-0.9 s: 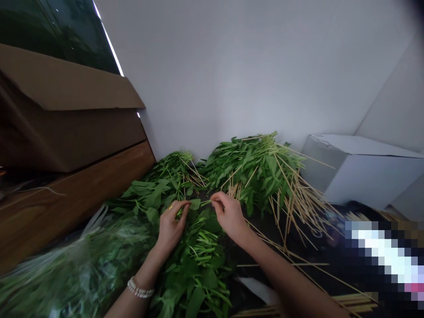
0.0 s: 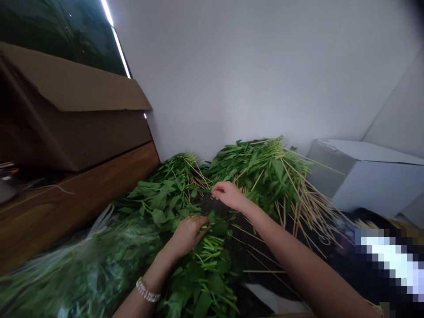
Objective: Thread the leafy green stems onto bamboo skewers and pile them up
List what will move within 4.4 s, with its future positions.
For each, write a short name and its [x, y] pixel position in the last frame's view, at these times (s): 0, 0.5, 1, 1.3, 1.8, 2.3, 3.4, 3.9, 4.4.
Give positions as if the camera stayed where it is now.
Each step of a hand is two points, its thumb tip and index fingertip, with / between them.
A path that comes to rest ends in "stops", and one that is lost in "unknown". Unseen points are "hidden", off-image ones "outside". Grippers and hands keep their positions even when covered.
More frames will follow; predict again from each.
small green sprig with a leaf: [205, 227] [201, 232] [204, 227] [204, 226] [198, 217] [191, 212] [195, 216] [195, 218] hidden
leafy green stem: hidden hidden hidden [206, 192] [217, 206] [219, 199] [206, 208] [205, 212] [203, 207]
left hand: [210, 227]/[208, 229] [204, 230]/[206, 229] [208, 227]/[207, 229] [209, 225]/[207, 228] [203, 216]/[205, 215] [196, 210]/[197, 208] [200, 215]/[204, 210] [199, 216]/[202, 216] [187, 205]/[191, 202]
right hand: [213, 195]/[210, 197] [173, 193]/[178, 194] unknown

